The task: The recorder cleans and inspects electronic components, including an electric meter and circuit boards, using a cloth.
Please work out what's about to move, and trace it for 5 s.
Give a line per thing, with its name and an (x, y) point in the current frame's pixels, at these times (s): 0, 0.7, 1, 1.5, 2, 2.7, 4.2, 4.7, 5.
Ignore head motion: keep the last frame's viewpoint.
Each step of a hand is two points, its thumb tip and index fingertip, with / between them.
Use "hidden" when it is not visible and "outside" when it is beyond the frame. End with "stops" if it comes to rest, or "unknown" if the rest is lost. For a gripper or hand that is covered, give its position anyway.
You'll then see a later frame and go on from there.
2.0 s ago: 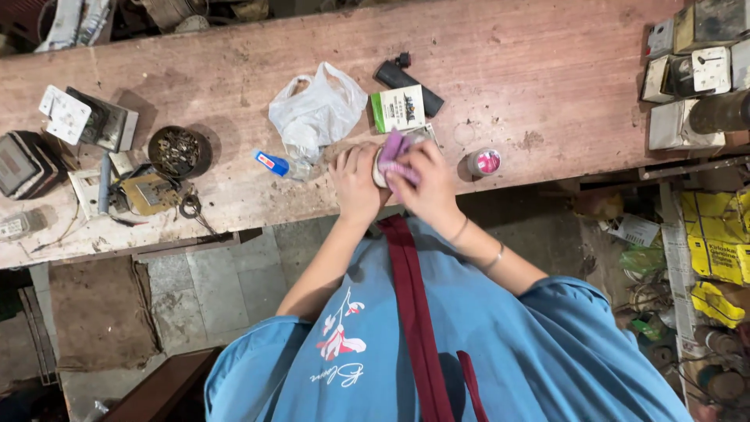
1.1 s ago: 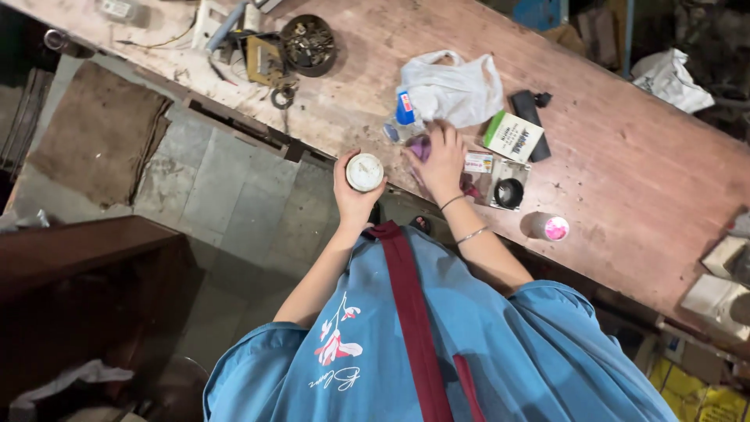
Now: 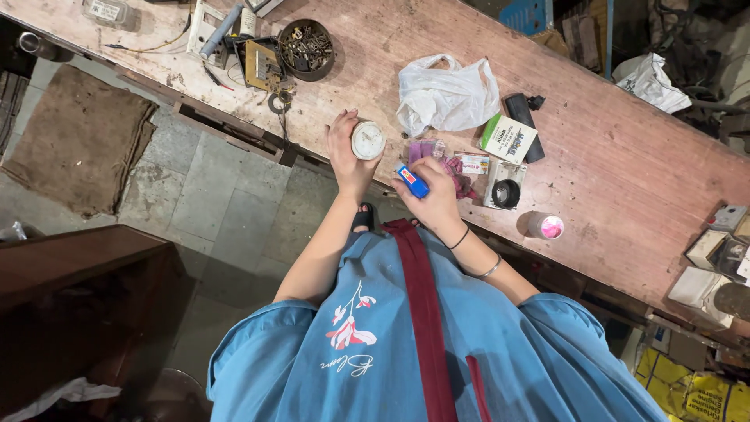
small jar with white lid: (368, 141) (361, 128) (375, 141) (367, 137) (367, 138) (390, 172) (469, 177) (484, 182) (501, 180)
pink-purple cloth: (436, 162) (436, 162) (436, 162) (436, 162) (436, 162) (436, 162) (505, 162) (520, 151) (505, 178)
clear spray bottle with blue head: (415, 179) (426, 189) (429, 182) (428, 185) (433, 164) (412, 131) (419, 137) stops
left hand: (384, 144)/(357, 121) (378, 139)/(351, 118) (353, 130)/(369, 118) (348, 128)/(361, 121) (387, 148)/(354, 116) (402, 185)/(383, 155) (473, 188)/(476, 150) (484, 185)/(494, 158) (490, 179)/(513, 158)
right hand: (394, 185)/(407, 176) (407, 195)/(418, 185) (409, 188)/(420, 177) (407, 191)/(421, 179) (411, 170)/(422, 156) (390, 142)/(412, 107) (486, 176)/(498, 169) (507, 176)/(516, 151) (519, 156)/(511, 156)

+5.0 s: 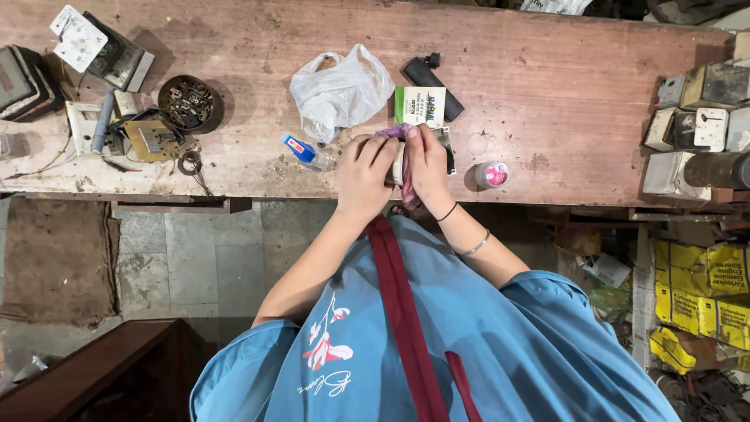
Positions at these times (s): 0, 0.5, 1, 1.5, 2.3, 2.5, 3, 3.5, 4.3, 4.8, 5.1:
small jar with white lid: (396, 164) (402, 176) (362, 150) (377, 153) (393, 166) (387, 161) (387, 158) (398, 166) (486, 183) (482, 175) (484, 174)
pink-purple cloth: (405, 158) (419, 150) (386, 151) (401, 163) (423, 200) (417, 196) (412, 195) (454, 197) (561, 237) (568, 217) (544, 214)
left hand: (389, 166)/(395, 140) (407, 189)/(393, 152) (371, 152)/(359, 132) (365, 158)/(351, 146) (414, 189)/(358, 149) (414, 180)/(356, 151) (411, 176)/(364, 146) (377, 159)/(378, 135) (494, 196)/(493, 167) (491, 183)/(483, 157) (484, 189)/(491, 159)
right hand: (411, 131)/(408, 132) (428, 118)/(411, 128) (376, 177)/(393, 133) (404, 154)/(400, 136) (418, 142)/(388, 143) (432, 145)/(389, 144) (420, 146)/(404, 146) (456, 175)/(432, 172) (524, 208)/(505, 203) (535, 203)/(514, 198) (512, 197)/(498, 198)

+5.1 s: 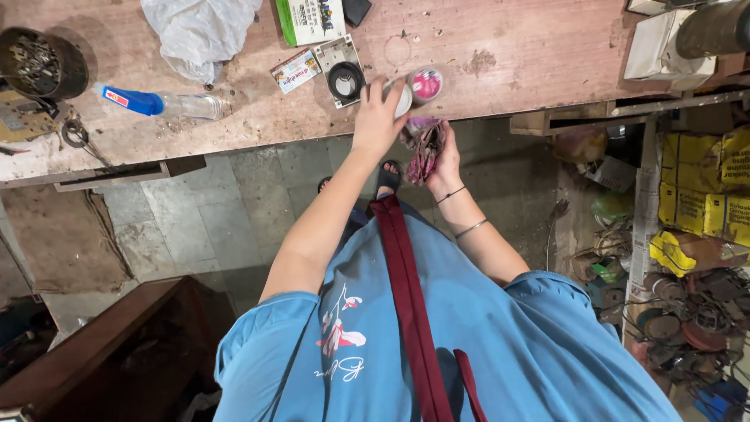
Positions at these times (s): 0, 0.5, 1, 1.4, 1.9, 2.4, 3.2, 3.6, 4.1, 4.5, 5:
pink-purple cloth: (423, 149) (422, 146) (376, 142) (354, 132) (332, 113) (226, 12) (197, 2) outside (281, 44) outside (230, 82)
white and green box: (311, 20) (311, 20) (311, 20) (312, 15) (313, 32) (227, 30) (295, 21) (285, 64) (251, 23) (254, 53) (235, 39)
left hand: (405, 117)/(402, 78) (394, 122)/(378, 85) (299, 94)/(280, 83) (302, 14)/(281, 2) (316, 44)/(301, 30) (216, 45)/(274, 30) (245, 59)/(294, 43) (258, 54)/(285, 56) (243, 26)/(264, 2) (246, 44)/(274, 30) (208, 50)/(238, 35)
right hand: (447, 120)/(431, 124) (443, 117)/(420, 115) (390, 107)/(380, 119) (374, 102)/(363, 103) (355, 73)/(345, 76) (227, 55)/(214, 8) (213, 61)/(187, 18) outside (279, 38)/(276, 17) (249, 11)/outside (243, 101)/(214, 59)

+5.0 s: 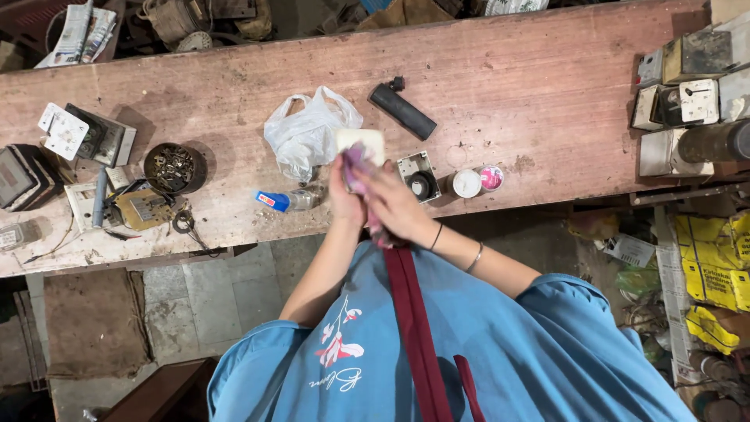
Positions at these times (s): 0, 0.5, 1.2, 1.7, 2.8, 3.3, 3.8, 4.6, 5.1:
pink-purple cloth: (364, 182) (391, 152) (507, 216) (530, 212) (394, 160) (379, 136) (445, 90) (382, 98) (369, 159)
white and green box: (362, 150) (376, 148) (462, 141) (476, 147) stops
black remote control: (403, 111) (403, 111) (403, 111) (403, 111) (391, 130) (385, 158) (393, 170) (385, 188) (369, 122)
left hand: (339, 158)/(359, 146) (360, 147)/(369, 130) (459, 161)/(477, 141) (451, 152)/(460, 136) (377, 157)/(386, 144) (373, 162)/(375, 144) (378, 168)/(377, 142) (366, 164)/(394, 153) (351, 157)/(367, 140)
right hand: (371, 195)/(357, 166) (399, 175)/(393, 144) (524, 203)/(501, 188) (550, 198)/(528, 179) (402, 187)/(393, 159) (386, 166)/(375, 140) (452, 70)/(458, 49) (386, 114)/(378, 83) (365, 192)/(367, 153)

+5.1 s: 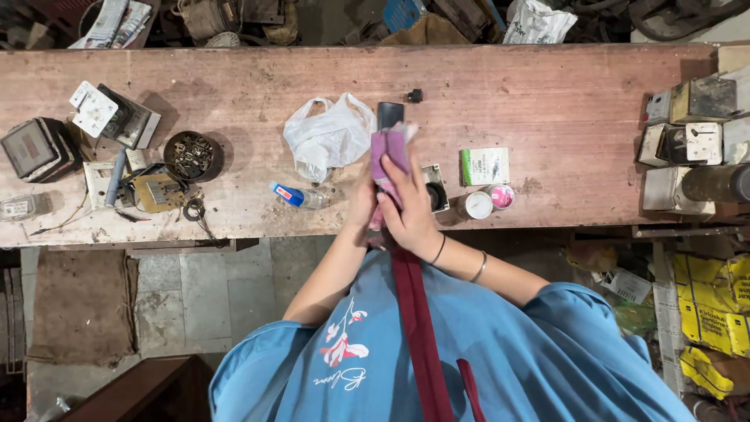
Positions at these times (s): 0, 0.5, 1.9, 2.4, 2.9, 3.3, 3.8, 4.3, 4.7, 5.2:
pink-purple cloth: (390, 158) (460, 126) (405, 183) (445, 195) (518, 231) (525, 223) (490, 178) (479, 174) (429, 163) (424, 175)
black remote control: (390, 127) (416, 183) (359, 144) (382, 139) (462, 153) (468, 158) stops
small black and red switch: (414, 95) (414, 95) (414, 95) (414, 95) (414, 95) (414, 95) (414, 95) (417, 126) (419, 160) (415, 180)
left hand: (369, 158)/(385, 145) (419, 200)/(415, 158) (372, 144)/(348, 134) (371, 136)/(359, 127) (462, 153)/(459, 148) (464, 155)/(457, 151) (426, 111)/(422, 95) (417, 135)/(418, 119) (427, 164)/(428, 148) (411, 193)/(410, 173)
right hand: (382, 190)/(389, 152) (446, 99)/(439, 101) (393, 178)/(403, 158) (461, 166)/(433, 163) (548, 207)/(509, 200) (556, 199)/(518, 190) (508, 145)/(474, 151) (496, 144)/(473, 154) (432, 157)/(431, 139) (437, 156)/(420, 148)

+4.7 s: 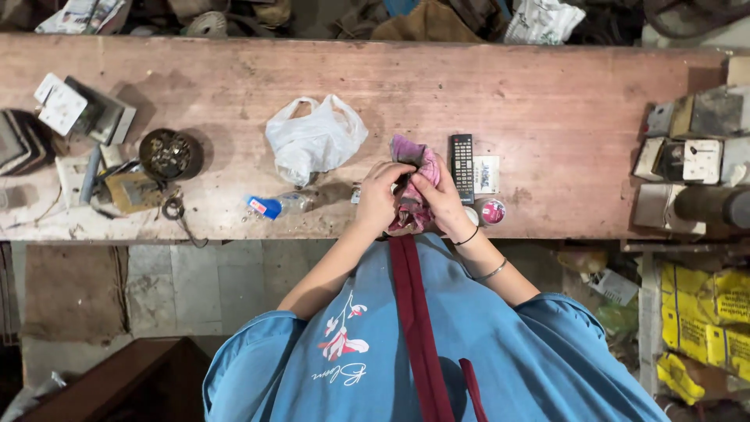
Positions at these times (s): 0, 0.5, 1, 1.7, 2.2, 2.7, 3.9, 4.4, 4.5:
pink-purple cloth: (414, 179) (407, 194) (407, 201) (472, 206) (487, 222) (461, 205) (394, 189) (393, 218) (403, 212)
small black and red switch: (402, 179) (396, 202) (390, 209) (386, 201) (409, 185) (409, 183) (409, 183) (409, 183) hidden
small flat printed white packet: (356, 195) (356, 195) (356, 195) (356, 195) (356, 195) (369, 192) hidden (375, 187) (386, 193)
left hand: (410, 183)/(412, 167) (391, 215)/(390, 196) (389, 219)/(384, 205) (389, 209)/(385, 194) (409, 195)/(405, 179) (364, 195)/(347, 179) (385, 210)/(394, 198) (381, 191)/(378, 189) (379, 195)/(377, 193)
right hand: (416, 175)/(417, 153) (421, 176)/(404, 164) (433, 188)/(403, 184) (509, 182)/(478, 173) (526, 202)/(499, 189) (493, 178)/(466, 170) (401, 185)/(412, 167) (386, 210)/(393, 182) (394, 202)/(401, 181)

